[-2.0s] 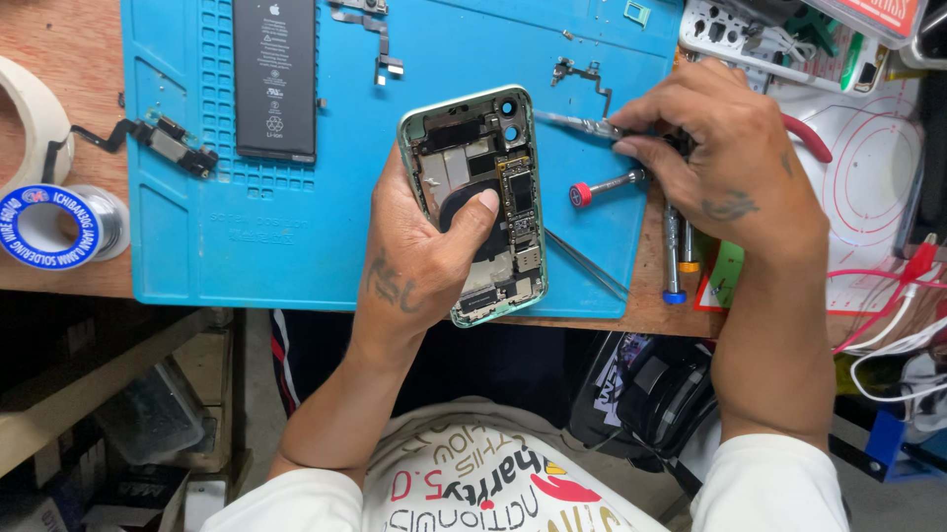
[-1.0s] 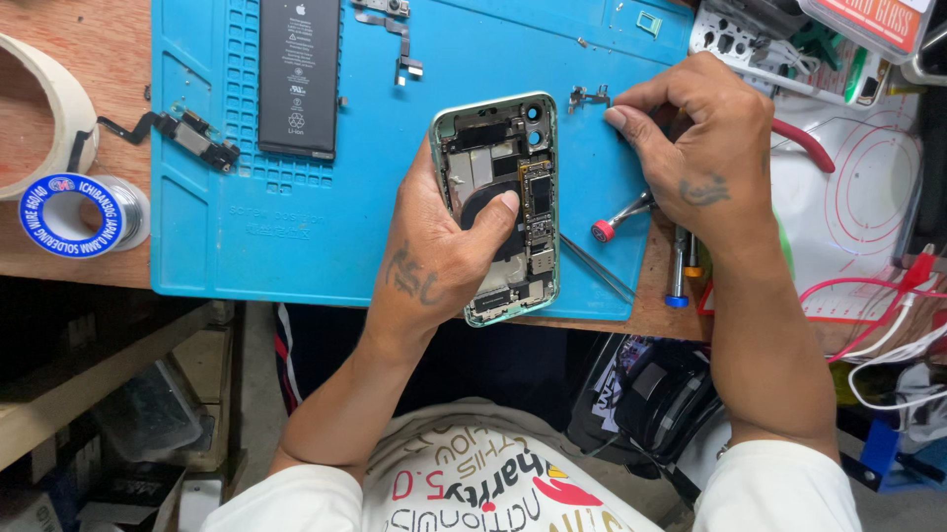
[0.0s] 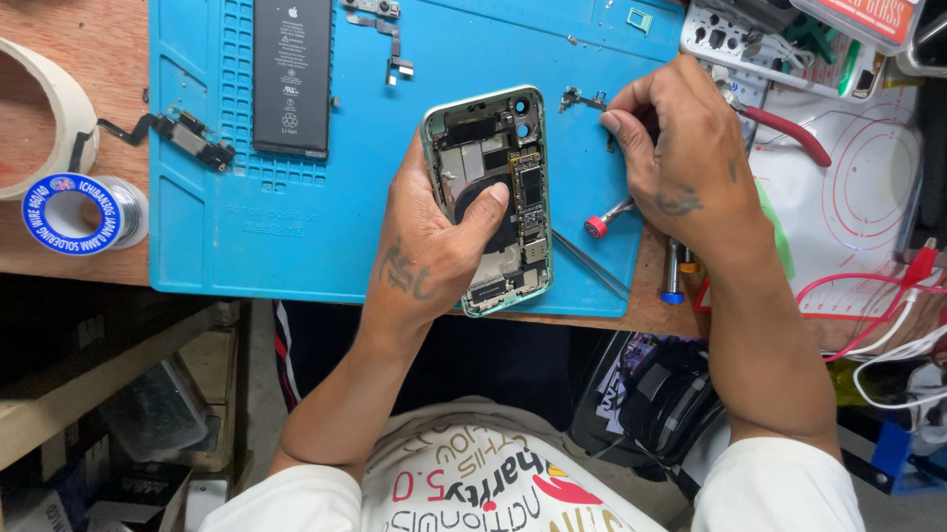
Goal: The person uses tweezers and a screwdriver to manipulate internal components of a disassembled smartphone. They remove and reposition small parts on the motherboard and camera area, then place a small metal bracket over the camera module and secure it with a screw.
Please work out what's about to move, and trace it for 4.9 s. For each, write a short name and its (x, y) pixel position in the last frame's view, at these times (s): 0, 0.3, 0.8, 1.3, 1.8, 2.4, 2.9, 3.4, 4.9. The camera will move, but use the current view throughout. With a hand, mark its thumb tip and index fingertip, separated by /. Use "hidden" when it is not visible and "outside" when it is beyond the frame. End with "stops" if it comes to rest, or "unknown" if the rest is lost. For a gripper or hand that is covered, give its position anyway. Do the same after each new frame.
opened mint-green smartphone: (490, 201) (488, 202) (512, 210) (525, 221) (517, 221) (516, 228) (517, 233) (517, 233) (528, 227)
small black flex cable: (590, 103) (594, 106) (549, 161) (525, 147) (519, 153) (513, 156) (509, 154) (509, 153) (517, 155)
left hand: (503, 190)/(499, 142) (500, 190)/(497, 142) (517, 194)/(517, 132) (505, 174)/(535, 159) (484, 151)/(518, 189) (480, 147)/(504, 132) (475, 151)/(497, 107) (472, 161)/(501, 128) (500, 202)/(503, 120)
right hand: (606, 114)/(628, 118) (612, 117)/(633, 113) (568, 179)/(582, 152) (550, 159)/(575, 146) (537, 217)/(570, 158) (536, 173)/(555, 151) (542, 184)/(548, 154) (548, 182)/(547, 149) (559, 159)/(595, 127)

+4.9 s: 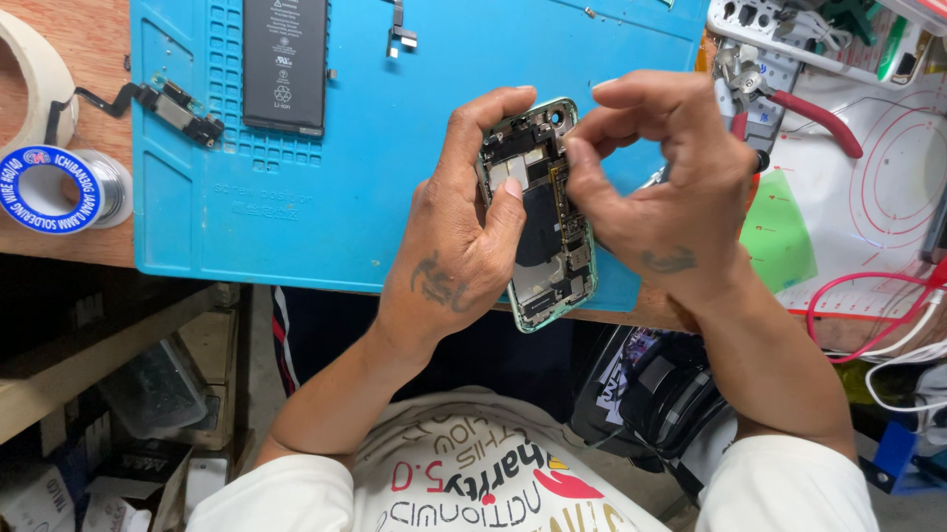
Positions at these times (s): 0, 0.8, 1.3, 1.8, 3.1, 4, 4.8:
small black flex cable: (530, 134) (533, 136) (536, 130) (533, 136) (552, 155) (511, 135) (505, 141)
left hand: (510, 187)/(516, 96) (528, 211)/(533, 96) (530, 189)/(534, 106) (517, 173)/(527, 97) (549, 177)/(546, 155) (516, 162)/(506, 166) (521, 185)/(502, 114)
right hand: (575, 140)/(617, 105) (555, 146)/(596, 106) (566, 141)/(618, 108) (566, 154)/(595, 130) (584, 175)/(612, 102) (575, 168)/(579, 159) (560, 168)/(563, 164)

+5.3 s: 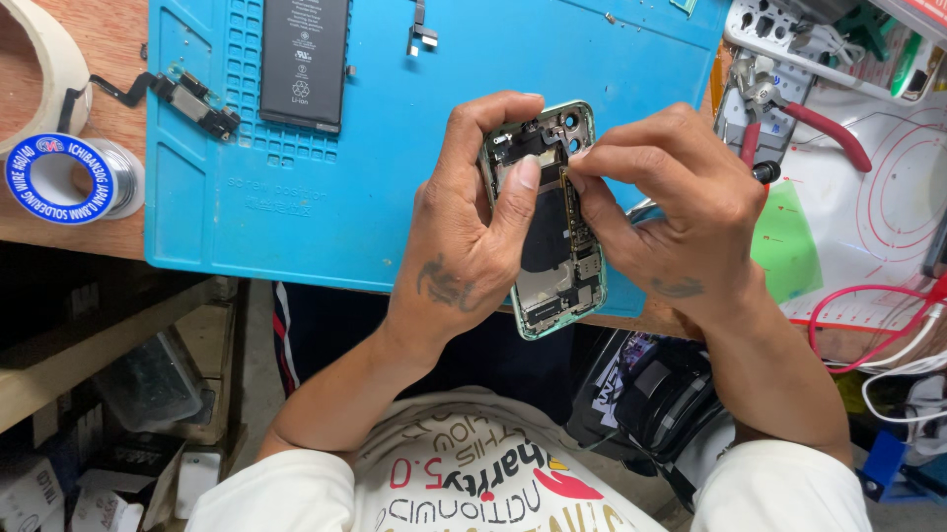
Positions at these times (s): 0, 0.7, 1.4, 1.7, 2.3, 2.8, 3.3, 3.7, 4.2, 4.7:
opened mint-green smartphone: (545, 220) (550, 224) (546, 232) (546, 232) (545, 238) (535, 237) stops
left hand: (528, 165)/(531, 109) (510, 158)/(534, 118) (510, 155)/(542, 122) (510, 153)/(539, 131) (519, 159)/(542, 137) (563, 181)/(541, 144) (562, 174)/(539, 140) (561, 175)/(540, 138) (559, 175)/(539, 138) (554, 177)/(537, 137)
right hand: (586, 176)/(585, 158) (586, 181)/(594, 164) (577, 203)/(585, 182) (571, 198)/(587, 180) (574, 206)/(610, 124) (572, 216)/(589, 138) (596, 201)/(605, 138) (577, 193)/(600, 138) (579, 192)/(600, 123) (579, 193)/(595, 130)

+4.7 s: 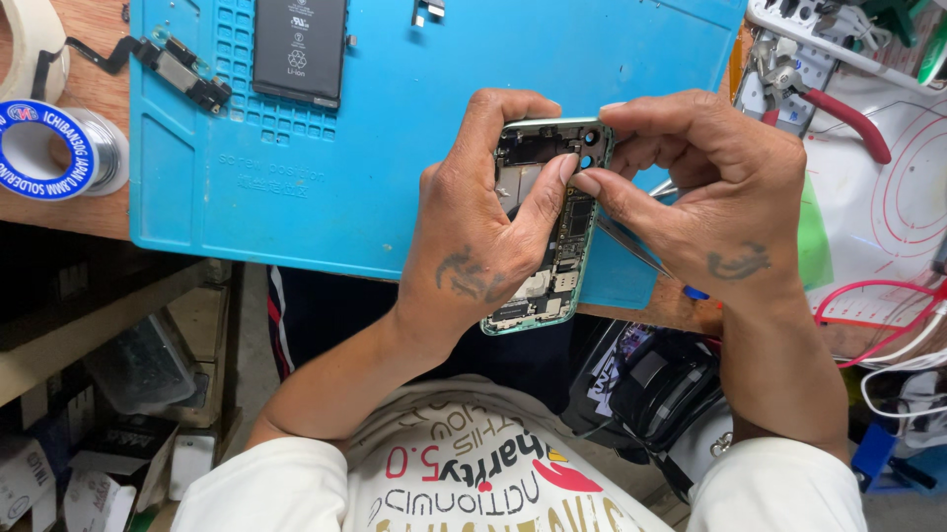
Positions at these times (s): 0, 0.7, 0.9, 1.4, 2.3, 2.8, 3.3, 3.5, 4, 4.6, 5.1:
opened mint-green smartphone: (543, 225) (546, 232) (542, 232) (547, 238) (522, 230) (512, 225) (512, 223) (515, 222) (534, 223) stops
small black flex cable: (542, 146) (547, 149) (543, 149) (555, 150) (513, 132) (507, 128) (505, 127) (507, 124) (525, 128) stops
small metal bracket: hidden hidden hidden hidden hidden hidden hidden outside (603, 87) (629, 82) (626, 137)
left hand: (569, 162)/(553, 118) (545, 195)/(549, 104) (536, 200)/(543, 93) (539, 193)/(557, 96) (525, 155)/(520, 90) (514, 154)/(512, 86) (517, 157)/(515, 89) (517, 151)/(511, 81) (539, 154)/(531, 86) (547, 153)/(539, 91) (541, 154)/(564, 78)

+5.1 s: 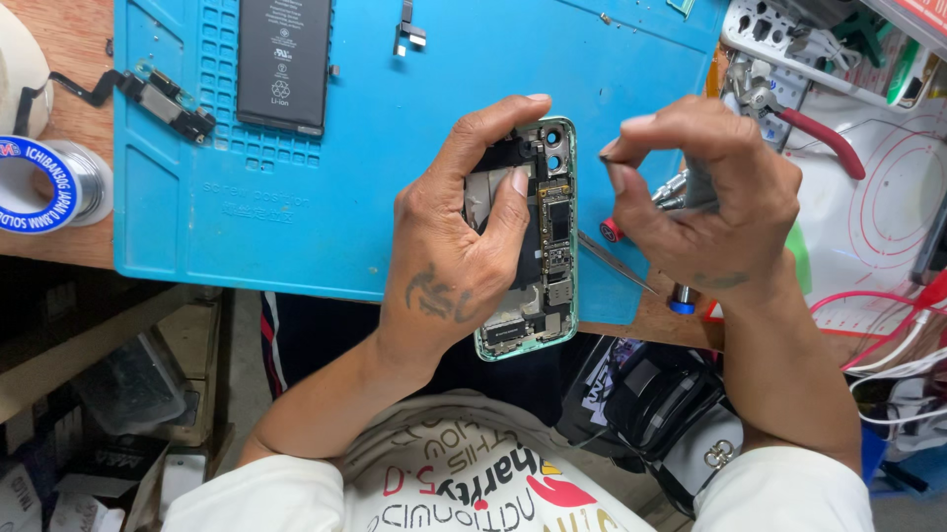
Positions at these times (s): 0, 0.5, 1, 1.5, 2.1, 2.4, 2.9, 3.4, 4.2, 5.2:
opened mint-green smartphone: (522, 239) (521, 239) (517, 236) (518, 237) (533, 178) (534, 186) (466, 212) (398, 256) (486, 236) (500, 216)
small black flex cable: (513, 151) (515, 149) (512, 148) (512, 149) (491, 114) (480, 128) (385, 204) (305, 266) (404, 238) hidden
small metal bracket: (607, 157) (597, 177) (584, 176) (584, 171) (598, 154) (600, 148) (562, 190) (597, 153) (579, 164) (483, 167)
metal tweezers: (616, 265) (616, 265) (616, 265) (616, 265) (616, 265) (616, 265) (616, 265) (616, 265) (630, 295) (640, 314)
left hand: (523, 175)/(543, 102) (522, 176)/(533, 117) (520, 173)/(527, 112) (521, 175)/(528, 110) (498, 197)/(480, 60) (496, 223)/(456, 88) (464, 259)/(329, 187) (402, 324)/(225, 230) (473, 295)/(369, 195) (477, 286)/(413, 197)
right hand: (611, 159)/(642, 121) (607, 173)/(604, 155) (595, 178)/(606, 160) (604, 173)/(604, 158) (623, 172)/(619, 153) (613, 165)/(611, 153) (571, 200)/(578, 189) (618, 155)/(627, 151) (610, 168)/(604, 164) (493, 164)/(485, 141)

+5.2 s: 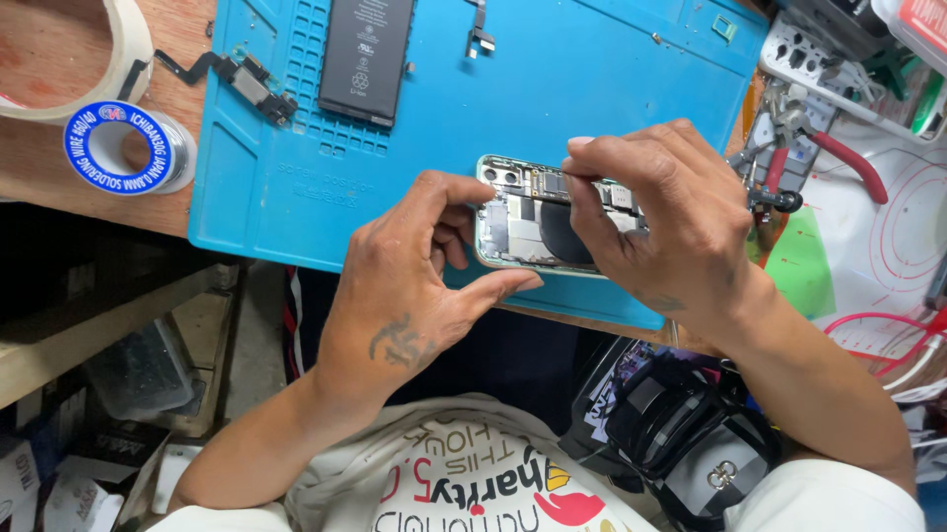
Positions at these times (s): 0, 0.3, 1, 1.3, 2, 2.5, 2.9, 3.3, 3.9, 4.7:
small metal bracket: (562, 171) (548, 170) (542, 176) (534, 179) (528, 188) (533, 188) (547, 189) (539, 189) (539, 188) (554, 176)
left hand: (541, 283)/(487, 194) (543, 289)/(492, 211) (546, 295)/(495, 216) (541, 296)/(494, 223) (541, 297)/(496, 226) (542, 296)/(496, 225) (546, 297)/(501, 228) (548, 299)/(503, 228) (543, 295)/(502, 230) (526, 273)/(509, 198)
right hand: (570, 170)/(582, 147) (554, 173)/(567, 138) (551, 182)/(558, 158) (546, 182)/(549, 163) (548, 206)/(532, 181) (537, 210)/(539, 178) (549, 201)/(564, 142) (548, 203)/(561, 162) (574, 169)/(587, 137) (594, 192)/(599, 156)

